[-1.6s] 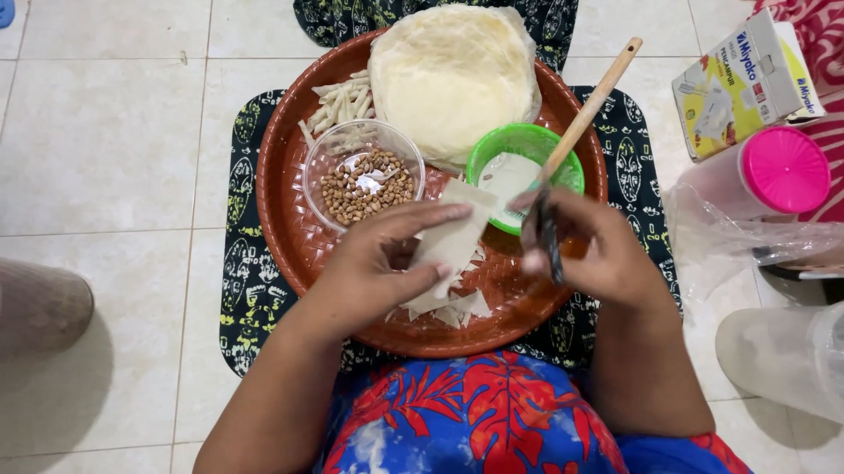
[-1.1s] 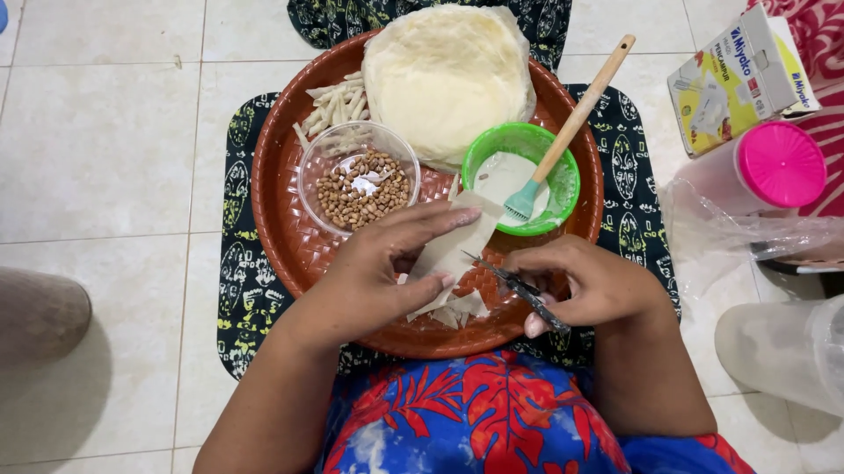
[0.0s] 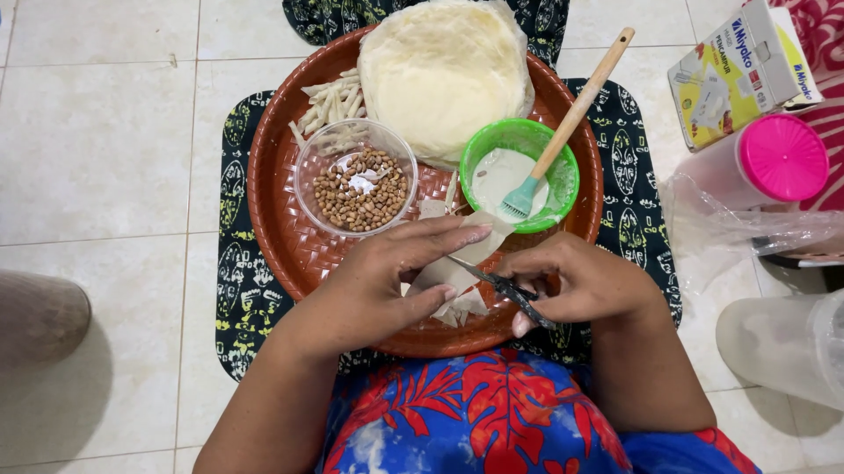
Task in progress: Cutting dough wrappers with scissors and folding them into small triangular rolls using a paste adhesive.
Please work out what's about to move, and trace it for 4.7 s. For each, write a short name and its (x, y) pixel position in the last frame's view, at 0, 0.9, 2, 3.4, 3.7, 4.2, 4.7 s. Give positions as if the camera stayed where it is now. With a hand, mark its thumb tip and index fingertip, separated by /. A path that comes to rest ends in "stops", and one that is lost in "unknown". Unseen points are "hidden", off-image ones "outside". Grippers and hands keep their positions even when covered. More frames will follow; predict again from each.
small black scissors: (504, 286) (522, 286) (494, 271) (510, 256) (515, 257) (573, 205) (528, 220)
wide dough wrapper strip: (458, 259) (418, 248) hidden hidden hidden hidden hidden
long dough wrapper strip: hidden hidden (452, 279) (449, 273) (452, 277) (470, 253) (455, 242)
left hand: (438, 302)/(480, 232) (394, 258)/(414, 236) (445, 270)/(440, 250) (456, 283)/(452, 261) (459, 293)/(457, 259) (429, 317)/(446, 215) (451, 265)/(464, 239)
right hand: (525, 335)/(504, 304) (530, 327)/(546, 305) (472, 295)/(475, 264) (467, 287)/(480, 256) (468, 287)/(481, 253) (517, 221)/(537, 198) (480, 247)/(499, 195)

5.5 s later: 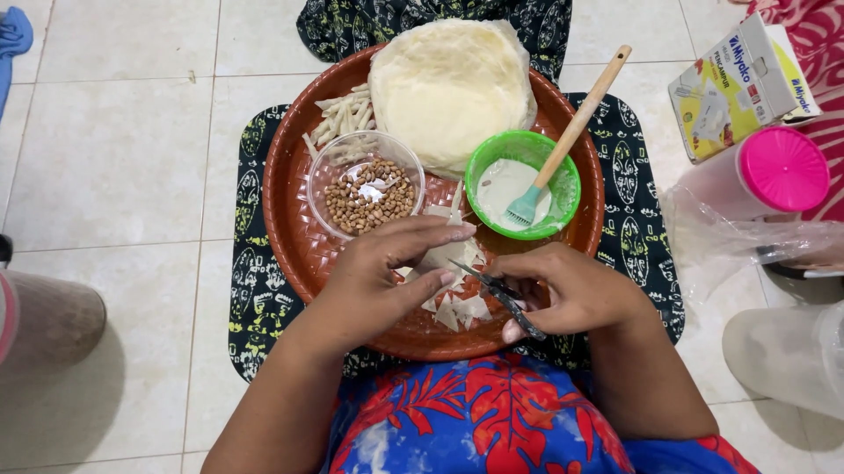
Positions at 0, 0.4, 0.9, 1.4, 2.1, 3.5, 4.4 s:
small black scissors: (498, 290) (495, 290) (501, 290) (507, 262) (558, 218) (459, 290) (472, 280)
long dough wrapper strip: (444, 259) (444, 264) (445, 270) (467, 280) (488, 266) (398, 200) (414, 222)
left hand: (449, 277)/(464, 236) (446, 281)/(469, 242) (448, 289)/(469, 245) (465, 309)/(492, 207) (449, 316)/(491, 294) (396, 328)/(370, 177) (470, 338)/(392, 209)
right hand: (503, 343)/(512, 307) (504, 339)/(513, 311) (507, 338)/(526, 313) (493, 299)/(487, 265) (512, 250)/(530, 218) (459, 347)/(440, 303) (461, 329)/(453, 286)

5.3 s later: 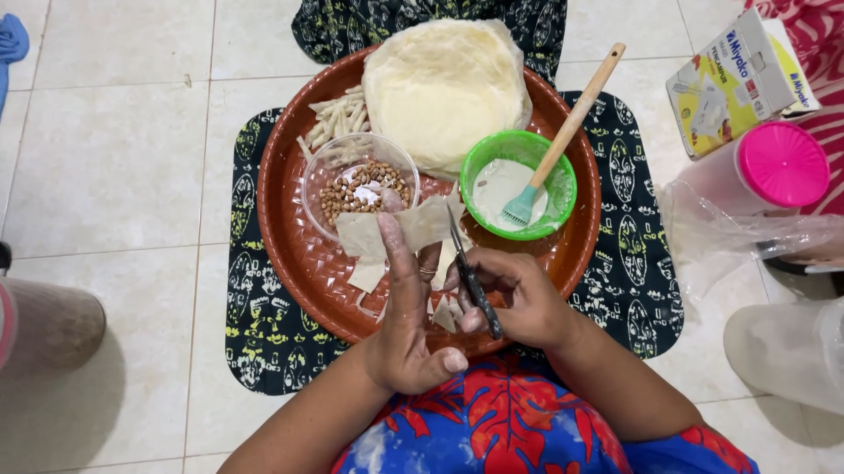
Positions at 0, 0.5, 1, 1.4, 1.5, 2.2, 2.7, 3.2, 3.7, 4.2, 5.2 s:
small black scissors: (468, 274) (470, 267) (499, 286) (494, 301) (494, 303) (491, 301) (488, 301) (526, 298) (523, 302) (519, 300) (526, 242)
long dough wrapper strip: (398, 228) (401, 232) (403, 222) (432, 251) (435, 254) (446, 259) (455, 265) (439, 260) hidden hidden hidden
tapered dough wrapper strip: hidden hidden hidden hidden hidden hidden hidden hidden (382, 267) (376, 270) (455, 282)
left hand: (461, 352)/(386, 221) (457, 351)/(391, 224) (417, 264)/(411, 217) (414, 292)/(445, 233) (414, 295)/(453, 236) (416, 307)/(470, 244) (423, 311)/(474, 254) (417, 262)/(447, 239) (374, 286)/(376, 261) (368, 286)/(368, 282) (443, 269)/(445, 266)
right hand: (461, 326)/(453, 289) (463, 319)/(458, 286) (495, 338)/(490, 300) (512, 361)/(496, 317) (511, 363)/(499, 319) (512, 351)/(503, 319) (508, 342)/(493, 321) (538, 344)/(535, 313) (534, 346)/(540, 319) (528, 346)/(535, 317) (472, 281)/(487, 214)

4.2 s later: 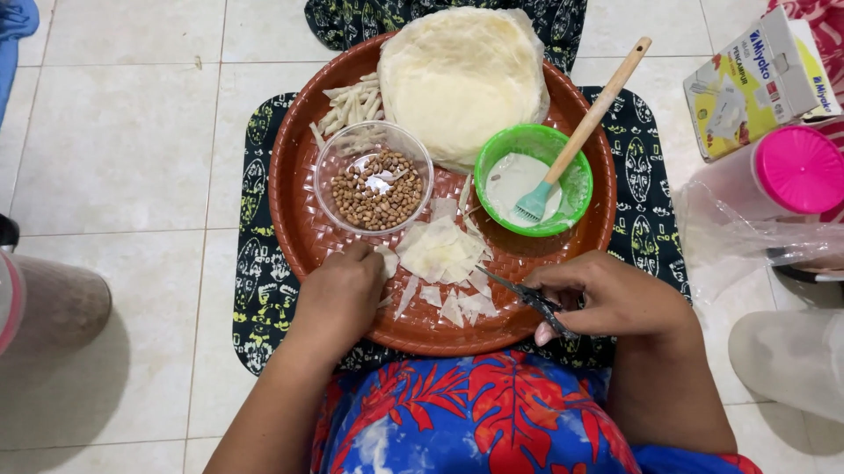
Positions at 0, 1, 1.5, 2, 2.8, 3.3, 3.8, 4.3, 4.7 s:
small black scissors: (529, 296) (548, 237) (551, 247) (561, 197) (519, 296) (515, 295) (513, 294) (531, 292) (499, 267)
tapered dough wrapper strip: (384, 261) (467, 276) (470, 276) (482, 256) (461, 250) (470, 254) (475, 262) (449, 259) hidden
left hand: (375, 277)/(375, 273) (456, 263)/(457, 259) (456, 258)/(459, 252) (470, 288)/(459, 261) (448, 283)/(475, 230) (453, 288)/(482, 232) (463, 294)/(496, 235) (414, 272)/(452, 236) (370, 260)/(386, 244)
right hand: (537, 344)/(544, 314) (485, 275)/(502, 208) (491, 258)/(511, 230) (504, 232)/(523, 193) (526, 346)/(524, 311) (523, 344)/(522, 312) (517, 340)/(521, 312) (560, 305)/(531, 251) (523, 289)/(518, 271)

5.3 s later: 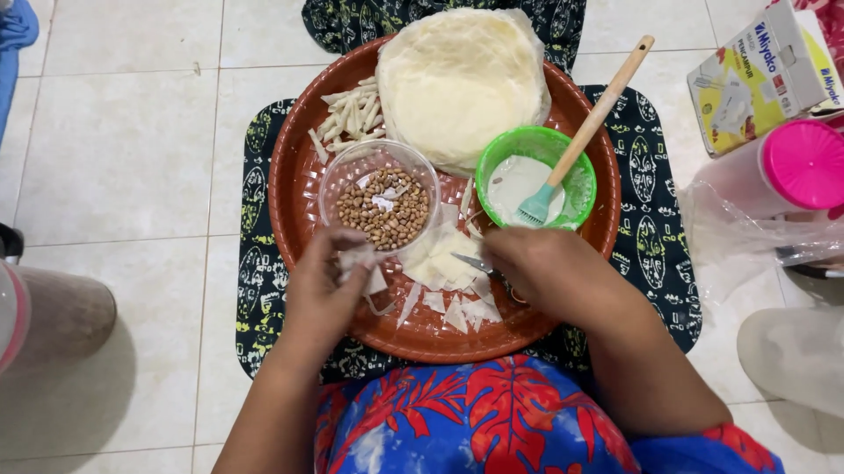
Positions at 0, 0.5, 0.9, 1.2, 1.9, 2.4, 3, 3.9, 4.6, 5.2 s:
small square dough wrapper: (361, 269) (342, 262) (347, 249) (347, 234) (338, 214) (348, 210) (446, 236) (449, 232) (461, 244) (456, 239)
left hand: (371, 268)/(362, 237) (339, 244)/(319, 231) (341, 241)/(326, 216) (331, 226)/(323, 219) (310, 218)/(318, 208) (330, 214)/(331, 196) (434, 237)/(443, 200) (443, 235)/(451, 202) (458, 252)/(463, 217) (453, 253)/(446, 199)
right hand: (498, 257)/(483, 257) (392, 180)/(375, 188) (375, 179)/(373, 187) (376, 181)/(374, 186) (371, 190)/(366, 190) (406, 160)/(399, 151) (471, 245)/(467, 244) (464, 253)/(462, 253) (473, 261)/(478, 258) (464, 251)/(469, 249)

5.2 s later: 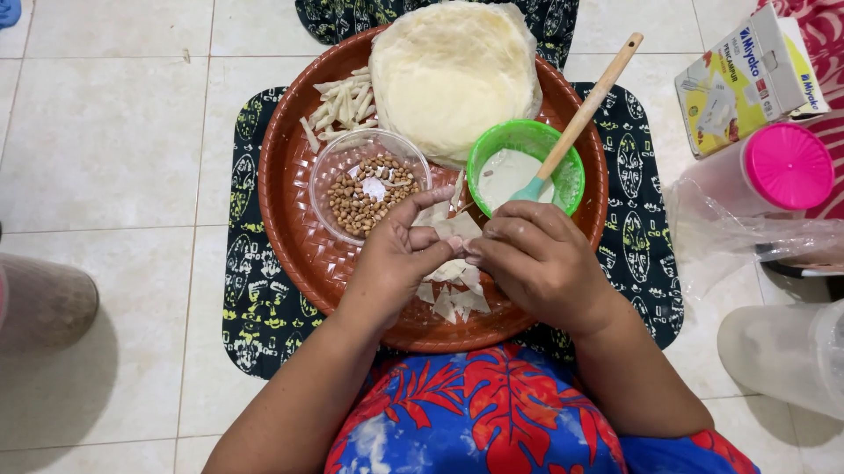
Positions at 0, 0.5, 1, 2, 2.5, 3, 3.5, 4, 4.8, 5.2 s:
small square dough wrapper: (459, 234) (456, 230) (454, 229) (459, 228) (462, 232) (461, 238) (460, 236) (469, 247) (477, 262) (484, 240)
left hand: (455, 248)/(448, 195) (450, 242)/(442, 189) (458, 252)/(448, 189) (457, 241)/(446, 188) (459, 252)/(453, 171) (448, 242)/(451, 179) (446, 243)/(448, 178) (463, 266)/(463, 188) (480, 274)/(486, 203) (495, 260)/(488, 232)
right hand: (468, 246)/(473, 245) (470, 236)/(470, 238) (467, 234)/(470, 234) (474, 230)/(477, 230) (472, 239)/(478, 231) (475, 243)/(479, 242) (474, 235)/(480, 236) (476, 255)/(472, 241) (495, 275)/(497, 265) (495, 241)/(496, 239)

